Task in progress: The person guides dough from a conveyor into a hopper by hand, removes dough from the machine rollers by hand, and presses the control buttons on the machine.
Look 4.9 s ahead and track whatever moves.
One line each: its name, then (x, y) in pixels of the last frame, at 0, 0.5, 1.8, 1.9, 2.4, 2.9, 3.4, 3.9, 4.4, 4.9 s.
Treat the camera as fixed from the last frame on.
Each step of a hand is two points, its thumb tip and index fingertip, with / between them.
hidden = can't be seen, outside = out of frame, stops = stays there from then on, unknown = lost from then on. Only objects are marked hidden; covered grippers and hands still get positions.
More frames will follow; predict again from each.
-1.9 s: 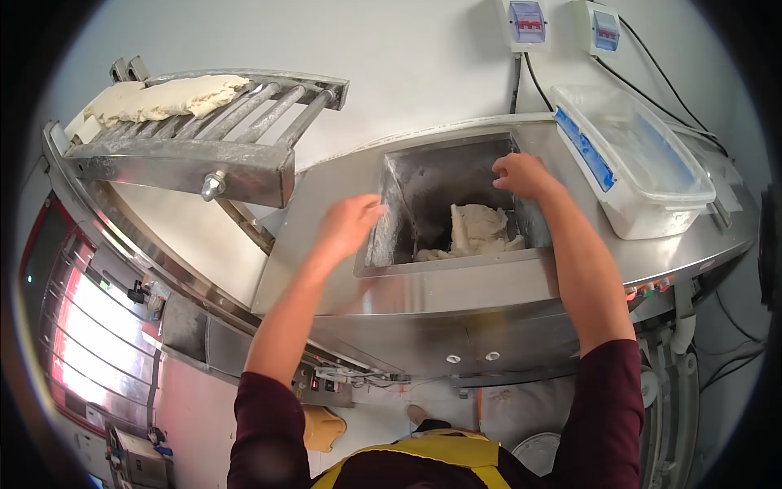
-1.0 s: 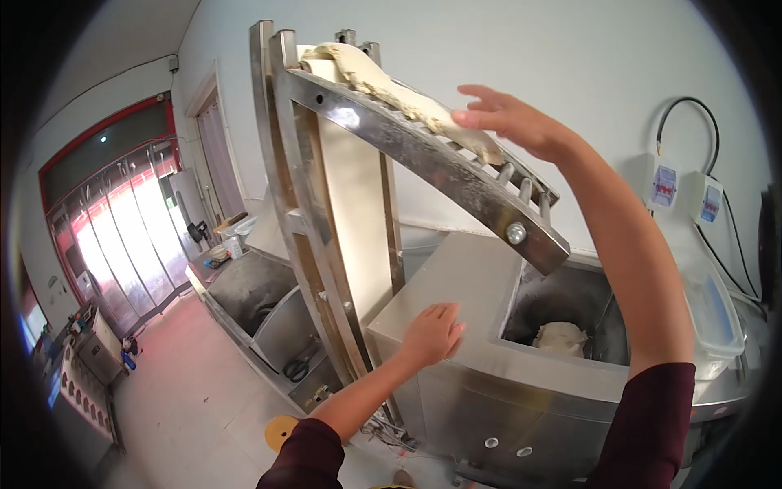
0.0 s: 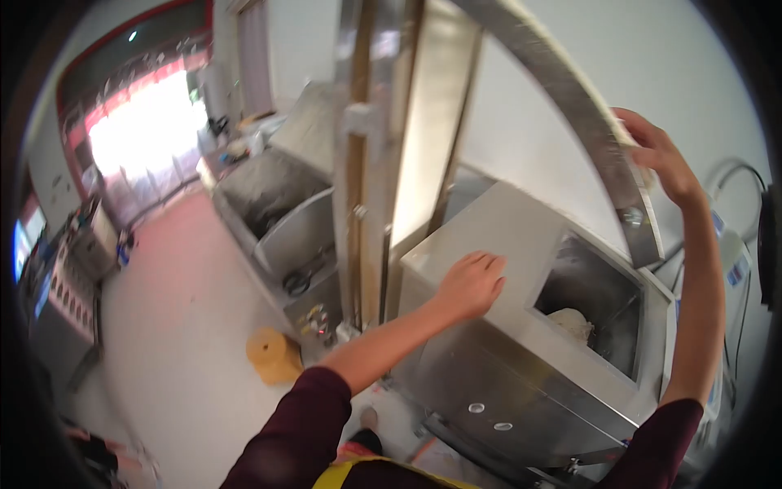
left hand: (501, 280)/(502, 260) (463, 321)/(470, 299) (238, 198)/(240, 193) (240, 202)/(242, 195) (242, 204)/(244, 199) (244, 204)/(245, 198) (244, 204)/(245, 200) (252, 207)/(252, 201) (272, 239)/(275, 218) (275, 238)/(277, 219)

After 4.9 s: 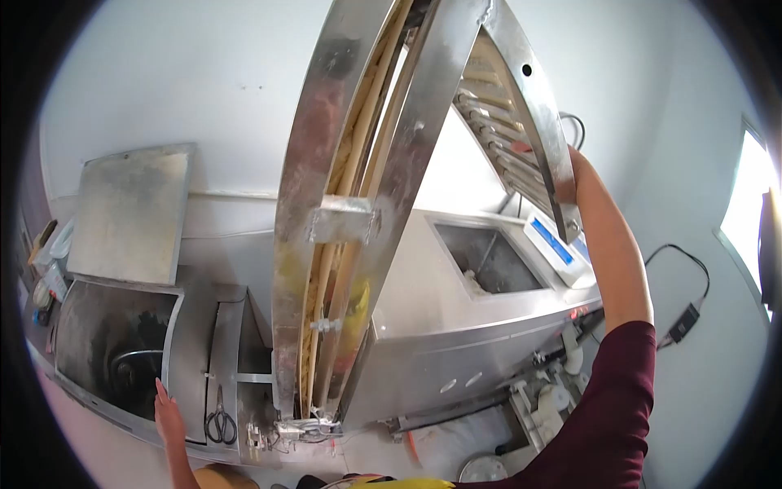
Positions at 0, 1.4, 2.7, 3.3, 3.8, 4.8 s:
left hand: (171, 402)/(155, 379) (175, 398)/(158, 379) (109, 385)/(105, 380) (109, 385)/(106, 381) (107, 385)/(106, 382) (149, 396)/(151, 394)
right hand: (518, 131)/(505, 135) (646, 231)/(636, 218) outside outside outside (565, 387)/(562, 387)

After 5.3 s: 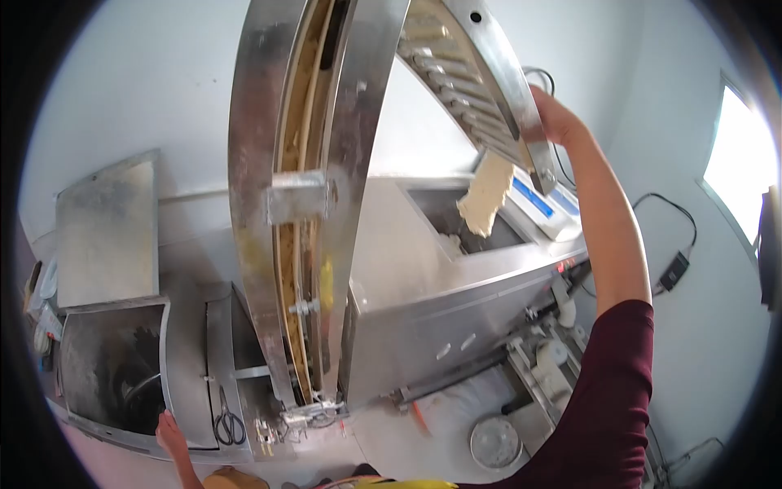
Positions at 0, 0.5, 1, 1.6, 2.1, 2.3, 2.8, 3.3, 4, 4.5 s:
long dough strip: (487, 189) (488, 201) (473, 210) hidden hidden hidden hidden hidden hidden hidden
left hand: (165, 412)/(169, 420) (165, 412)/(167, 418) (168, 410)/(171, 419) (156, 417)/(159, 421) (147, 416)/(145, 410) outside/(212, 481) outside outside (312, 463)/(315, 456) (310, 462)/(315, 458)
right hand: (505, 94)/(491, 91) (537, 161)/(535, 156) (412, 431)/(411, 434) (267, 434)/(268, 440) (271, 443)/(269, 437) outside outside (332, 481)/(330, 480) (305, 408)/(302, 406) (296, 393)/(295, 389)

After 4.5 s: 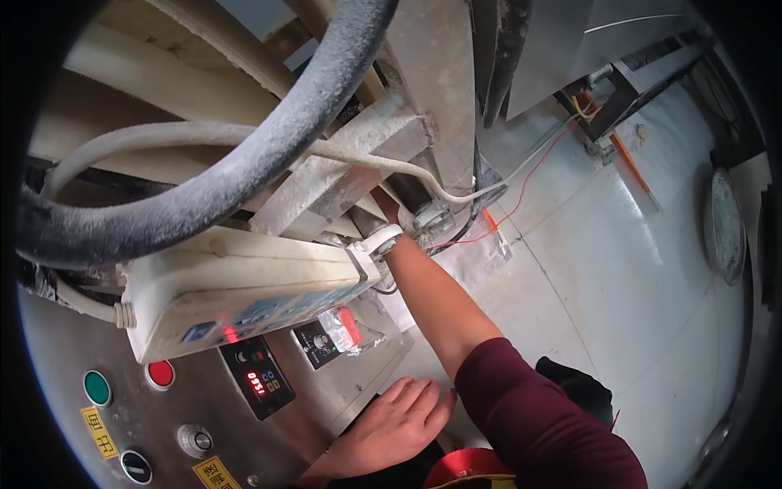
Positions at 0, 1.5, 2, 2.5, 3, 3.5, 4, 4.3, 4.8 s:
lump of dough: hidden hidden (461, 365) (453, 401) (452, 395) (452, 392) (449, 384) (448, 389) (459, 374)
left hand: (428, 418)/(444, 396) (431, 411)/(447, 385) (466, 402)/(482, 353) (435, 423)/(462, 407) (444, 418)/(463, 402) (442, 411)/(462, 397) (439, 396)/(452, 380) (432, 395)/(459, 370) (458, 399)/(474, 337)
right hand: (348, 183)/(346, 176) (373, 223)/(378, 204) (494, 318)/(453, 339) (374, 203)/(370, 194) (350, 227)/(350, 199) (348, 211)/(350, 193) (350, 212)/(355, 191) (394, 259)/(401, 258) (473, 355)/(462, 351)

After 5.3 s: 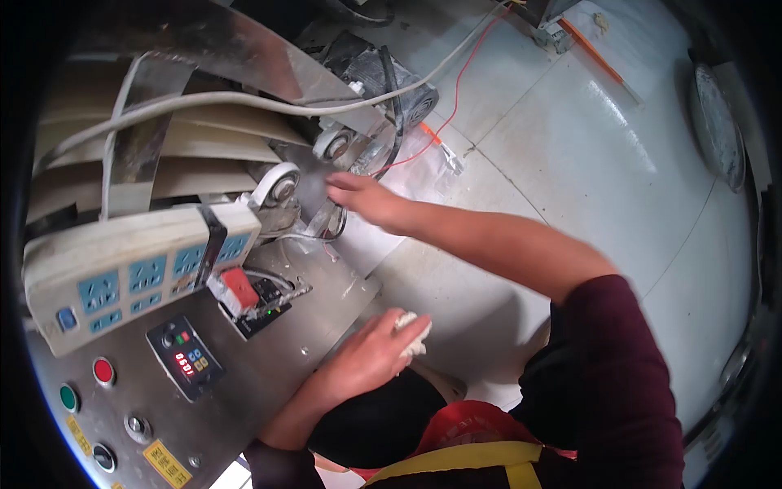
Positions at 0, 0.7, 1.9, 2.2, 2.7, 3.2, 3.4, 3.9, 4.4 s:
lump of dough: (412, 335) (419, 351) (419, 342) (427, 346) (416, 337) (415, 340) (415, 339) (411, 354) (432, 348)
small dough scrap: hidden hidden hidden hidden hidden hidden hidden (378, 243) (515, 341)
left hand: (406, 358)/(426, 320) (407, 361)/(432, 340) (399, 354)/(424, 334) (405, 357)/(431, 336) (394, 351)/(416, 335) (391, 355)/(413, 339) (392, 354)/(414, 338) (399, 365)/(426, 334) (448, 364)/(450, 318)
right hand: (328, 187)/(323, 179) (259, 173)/(259, 150) (254, 160)/(257, 147) (263, 180)/(257, 148) (258, 167)/(259, 142) (261, 162)/(261, 147) (270, 147)/(273, 136) (383, 233)/(372, 234) (513, 365)/(518, 341)

